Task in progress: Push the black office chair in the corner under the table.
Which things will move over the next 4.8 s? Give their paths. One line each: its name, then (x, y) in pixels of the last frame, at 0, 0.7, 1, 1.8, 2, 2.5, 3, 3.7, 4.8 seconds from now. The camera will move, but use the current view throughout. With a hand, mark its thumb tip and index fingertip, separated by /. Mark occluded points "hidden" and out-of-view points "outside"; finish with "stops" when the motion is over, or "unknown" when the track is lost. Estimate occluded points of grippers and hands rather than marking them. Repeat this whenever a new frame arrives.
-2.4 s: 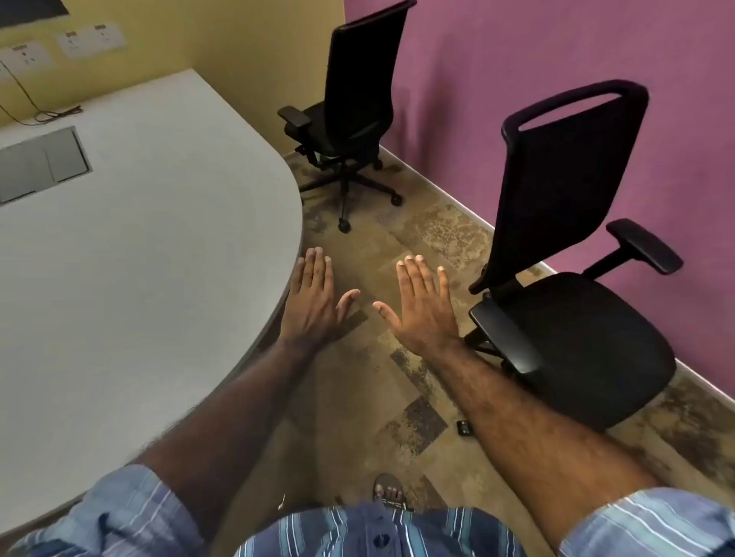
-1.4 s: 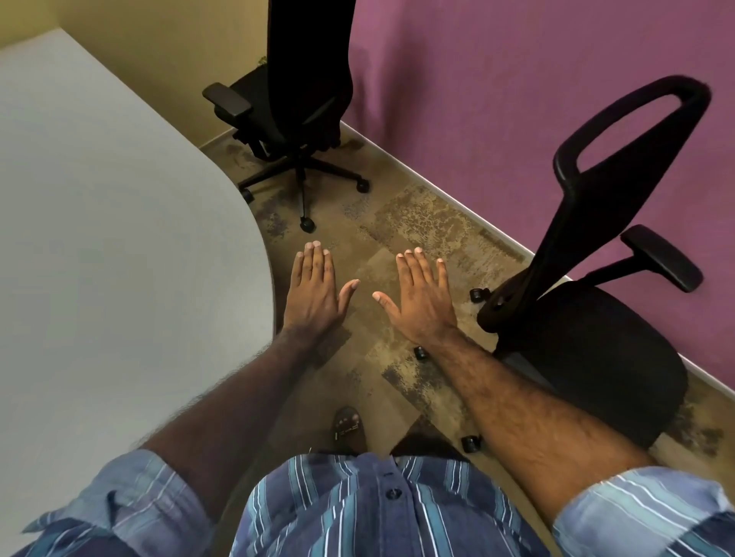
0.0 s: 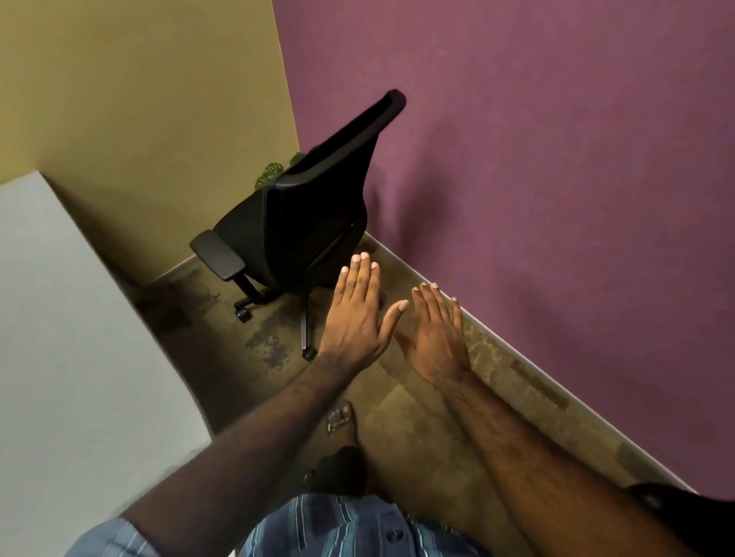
black office chair: (304, 235) (304, 235) (304, 235) (314, 218) (313, 221) (289, 234) (249, 237) (198, 231) (159, 190)
left hand: (400, 301)/(371, 264) (327, 149)/(296, 123) (322, 134)/(289, 116) (327, 148)/(313, 185) (328, 154)/(315, 190) (308, 162)/(293, 198) (251, 159)/(241, 195) (169, 162)/(158, 190) (136, 120)/(129, 157)
right hand: (394, 321)/(420, 289) (378, 161)/(394, 136) (372, 116)/(385, 91) (363, 123)/(362, 119) (359, 125)/(361, 126) (328, 129)/(327, 135) (263, 129)/(267, 136) (174, 137)/(189, 149) (113, 108)/(118, 131)

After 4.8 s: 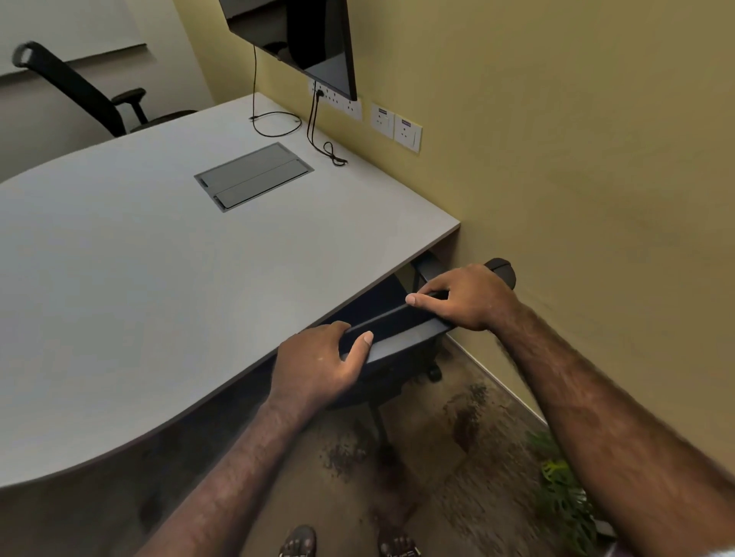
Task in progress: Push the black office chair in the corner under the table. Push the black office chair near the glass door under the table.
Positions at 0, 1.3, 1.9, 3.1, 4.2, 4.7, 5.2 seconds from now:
black office chair: (388, 345) (384, 307) (384, 302) (392, 276) stops
left hand: (369, 330)/(352, 325) (376, 257)/(356, 274) (383, 252)/(359, 269) (159, 479)/(134, 458) unknown
right hand: (407, 294)/(419, 296) (398, 225)/(409, 232) (400, 221)/(411, 227) (198, 428)/(199, 400) unknown

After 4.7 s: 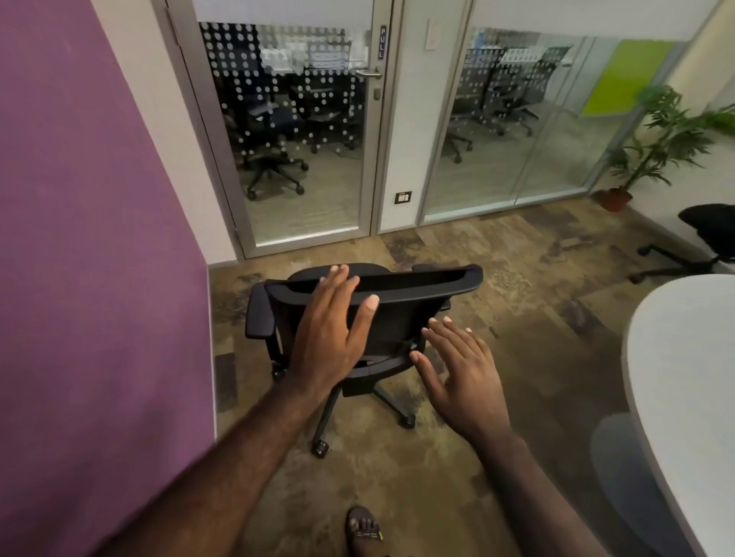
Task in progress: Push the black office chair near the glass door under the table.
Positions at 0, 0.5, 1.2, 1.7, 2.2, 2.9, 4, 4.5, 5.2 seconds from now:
black office chair: (377, 327) (359, 324) (359, 327) (365, 353) (394, 392) (455, 453) outside outside outside
left hand: (369, 297)/(354, 276) (346, 274)/(319, 284) (341, 287)/(319, 295) (341, 322)/(321, 332) (376, 377)/(352, 380) (470, 451)/(446, 434) (725, 552)/(662, 523) outside outside
right hand: (417, 354)/(425, 331) (399, 271)/(399, 266) (395, 283)/(404, 287) (403, 321)/(414, 323) (449, 390)/(461, 391) (572, 514)/(571, 511) outside outside outside

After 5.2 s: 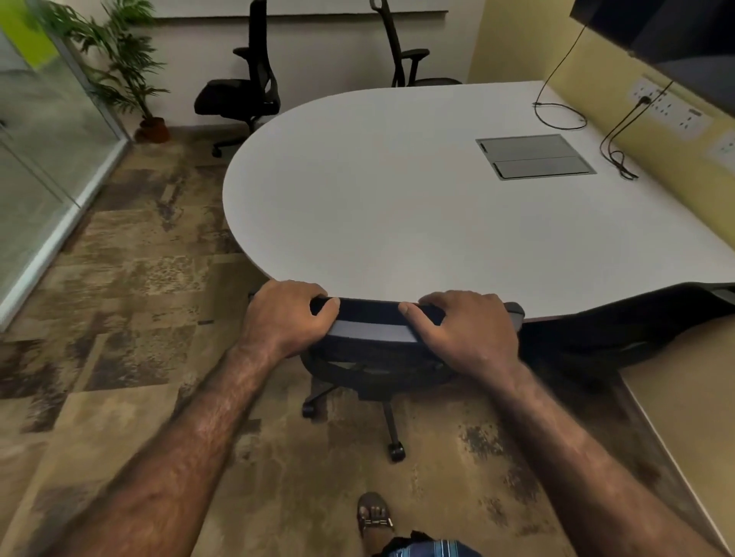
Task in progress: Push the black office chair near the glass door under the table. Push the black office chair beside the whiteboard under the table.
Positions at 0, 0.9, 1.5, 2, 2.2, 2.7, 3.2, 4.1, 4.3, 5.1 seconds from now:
black office chair: (373, 350) (360, 323) (364, 328) (360, 324) (334, 324) (334, 324) (334, 324) (334, 324) (334, 324) hidden
left hand: (336, 295)/(326, 300) (321, 257)/(311, 276) (326, 260)/(315, 280) (305, 254)/(301, 247) (277, 251)/(275, 244) (194, 257)/(199, 250) (142, 249)/(154, 248) (133, 167)/(128, 169) (128, 156)/(124, 159) (134, 111)/(134, 117)
right hand: (403, 302)/(421, 304) (386, 267)/(407, 279) (398, 266)/(417, 278) (377, 267)/(404, 266) (345, 258)/(376, 257) (219, 257)/(261, 251) (152, 248)/(194, 240) (136, 154)/(170, 154) (129, 144)/(162, 144) (132, 96)/(164, 101)

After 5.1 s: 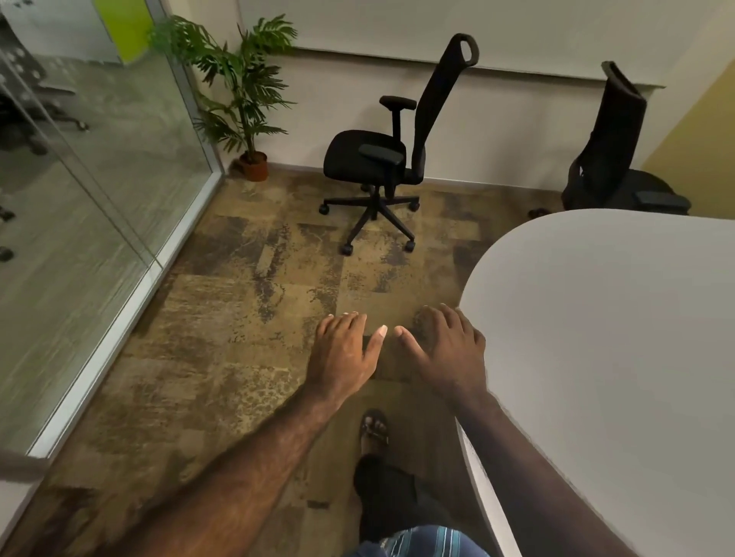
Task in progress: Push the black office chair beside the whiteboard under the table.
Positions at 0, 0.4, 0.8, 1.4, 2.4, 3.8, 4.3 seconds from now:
left hand: (380, 329)/(360, 319) (394, 244)/(377, 244) (410, 201)/(395, 204) (436, 147)/(427, 153) (532, 103)/(524, 105) (625, 59)/(625, 61) (631, 72)/(624, 86)
right hand: (400, 324)/(426, 307) (415, 241)/(434, 237) (423, 203)/(441, 206) (444, 149)/(465, 161) (541, 98)/(558, 111) (615, 56)/(637, 66) (630, 65)/(646, 80)

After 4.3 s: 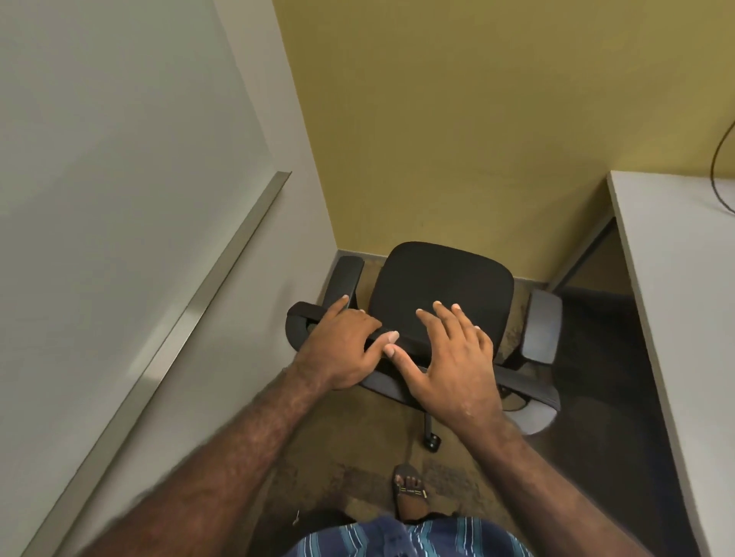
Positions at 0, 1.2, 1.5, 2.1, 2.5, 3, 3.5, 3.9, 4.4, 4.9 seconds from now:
black office chair: (416, 339) (429, 367) (445, 377) (509, 373) (549, 354) (567, 314) (581, 255) (599, 219) (606, 195) (607, 192)
left hand: (391, 332)/(378, 327) (387, 399)/(364, 384) (401, 404)/(378, 386) (492, 329)/(464, 334) (556, 301)/(531, 304) (579, 254)/(559, 260) (604, 200)/(583, 210) (630, 170)/(601, 179) (643, 157)/(616, 167) (644, 162)/(624, 175)
right hand: (392, 343)/(423, 309) (407, 380)/(434, 407) (421, 393)/(446, 417) (493, 396)/(535, 382) (545, 352)/(588, 346) (551, 284)/(597, 295) (569, 204)/(615, 226) (596, 166)/(635, 198) (605, 156)/(644, 192) (606, 163)/(640, 198)

